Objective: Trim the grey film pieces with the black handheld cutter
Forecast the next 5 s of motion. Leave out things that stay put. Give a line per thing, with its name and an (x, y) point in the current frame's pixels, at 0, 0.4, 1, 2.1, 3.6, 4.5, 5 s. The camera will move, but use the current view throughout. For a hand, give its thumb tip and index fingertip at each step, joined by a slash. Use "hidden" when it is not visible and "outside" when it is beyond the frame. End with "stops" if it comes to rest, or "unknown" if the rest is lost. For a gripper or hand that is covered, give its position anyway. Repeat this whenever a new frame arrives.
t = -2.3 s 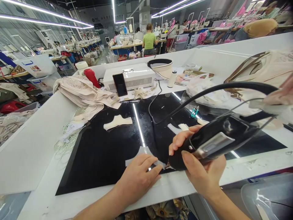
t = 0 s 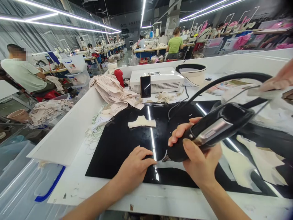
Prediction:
black handheld cutter: (212, 130) (235, 136) (220, 132) (230, 144) (230, 134) (228, 139) (236, 145)
grey film piece: (169, 164) (171, 166) (170, 167) (167, 170) (164, 162) stops
left hand: (146, 162)/(157, 165) (163, 173)/(171, 162) (170, 185)/(172, 157) (173, 190)/(174, 157) (170, 184)/(171, 157) (170, 187)/(174, 157) (171, 187)/(174, 157)
right hand: (180, 137)/(190, 123) (199, 140)/(211, 127) (188, 138)/(200, 125) (191, 151)/(199, 135) (193, 139)/(206, 127) (191, 144)/(202, 130) (197, 151)/(206, 134)

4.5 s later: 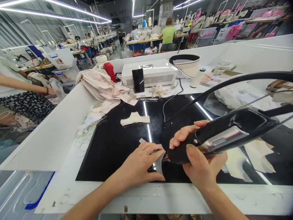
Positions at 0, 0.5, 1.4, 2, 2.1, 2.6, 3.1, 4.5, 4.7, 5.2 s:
black handheld cutter: (224, 136) (233, 142) (239, 147) (254, 137) (248, 140) (231, 134) (228, 129) (237, 156) (258, 143) (234, 125)
grey film piece: (158, 160) (158, 160) (158, 159) (165, 166) (163, 163) (160, 161) (163, 158) (164, 159) (163, 157) (163, 156)
left hand: (166, 183)/(168, 153) (166, 184)/(169, 153) (162, 174)/(165, 151) (162, 168)/(165, 162) (160, 164)/(164, 158) (160, 166)/(163, 161) (160, 169)/(165, 159) (161, 183)/(168, 161) (162, 182)/(166, 163) (162, 180)/(167, 159)
right hand: (185, 143)/(196, 126) (191, 150)/(200, 131) (190, 153)/(200, 134) (202, 143)/(216, 127) (198, 147)/(211, 129) (186, 144)/(200, 127) (189, 138)/(203, 124) (190, 162)/(199, 142) (205, 148)/(218, 130) (197, 131)/(211, 118)

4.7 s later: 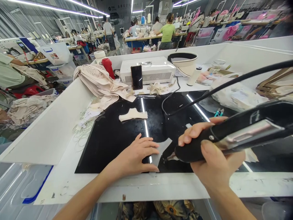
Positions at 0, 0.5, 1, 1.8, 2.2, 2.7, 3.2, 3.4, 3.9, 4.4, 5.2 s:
black handheld cutter: (243, 131) (227, 117) (235, 111) (231, 108) (244, 104) stops
grey film piece: (159, 150) (160, 150) (160, 151) (157, 150) (157, 151) (136, 127) (133, 113) (133, 114) (135, 115) hidden hidden
left hand: (159, 173)/(162, 156) (158, 171)/(163, 152) (158, 172)/(163, 153) (150, 147)/(151, 143) (150, 145)/(151, 146) (137, 126)/(135, 118) (129, 113)/(131, 106) (131, 114)/(131, 108) (130, 116)/(133, 112) (173, 152)/(174, 152) (191, 155)/(193, 153)
right hand: (197, 137)/(210, 121) (191, 123)/(204, 112) (198, 118)/(213, 108) (191, 115)/(207, 109) (172, 143)/(167, 137) (145, 125)/(145, 130) (136, 113)/(138, 112) (136, 115)/(138, 114) (137, 134)/(135, 137) unknown

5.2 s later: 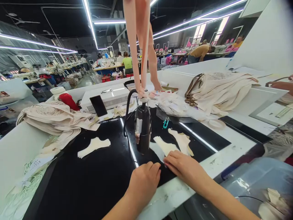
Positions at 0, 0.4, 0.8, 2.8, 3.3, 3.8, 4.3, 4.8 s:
grey film piece: (158, 153) (158, 154) (159, 155) (134, 209) (140, 219) (134, 211) (129, 199) (120, 192)
left hand: (156, 170)/(159, 167) (158, 170)/(160, 166) (162, 170)/(162, 167) (138, 171)/(145, 179) (142, 192)/(154, 201) (140, 204)/(142, 201) (126, 189)/(129, 190) (115, 181)/(113, 186)

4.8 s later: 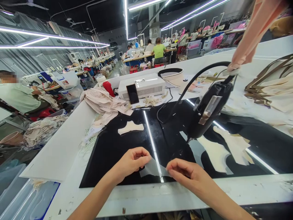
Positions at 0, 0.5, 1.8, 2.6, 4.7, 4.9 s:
grey film piece: (153, 169) (152, 166) (153, 156) (157, 152) stops
left hand: (153, 158)/(148, 161) (149, 156)/(147, 159) (149, 160)/(148, 166) (139, 158)/(140, 159) unknown
right hand: (167, 169)/(169, 176) (167, 173)/(166, 180) (161, 158)/(159, 161) (250, 155)/(243, 154) (217, 128)/(220, 126) (213, 127)/(215, 122)

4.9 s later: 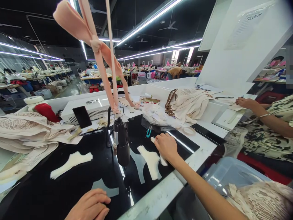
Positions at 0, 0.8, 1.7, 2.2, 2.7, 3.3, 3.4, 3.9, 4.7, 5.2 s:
grey film piece: hidden (164, 143) (175, 143) (196, 153) (155, 169) (128, 185) (124, 191) (111, 192) (111, 183) (108, 196)
right hand: (153, 139)/(154, 135) (162, 136)/(162, 136) (178, 134)/(174, 132) (200, 138)/(190, 139) (155, 163)/(149, 166) (133, 185)/(131, 184) (132, 191)/(132, 193) (116, 196)/(116, 178) (122, 180)/(133, 194) (119, 197)/(121, 206)

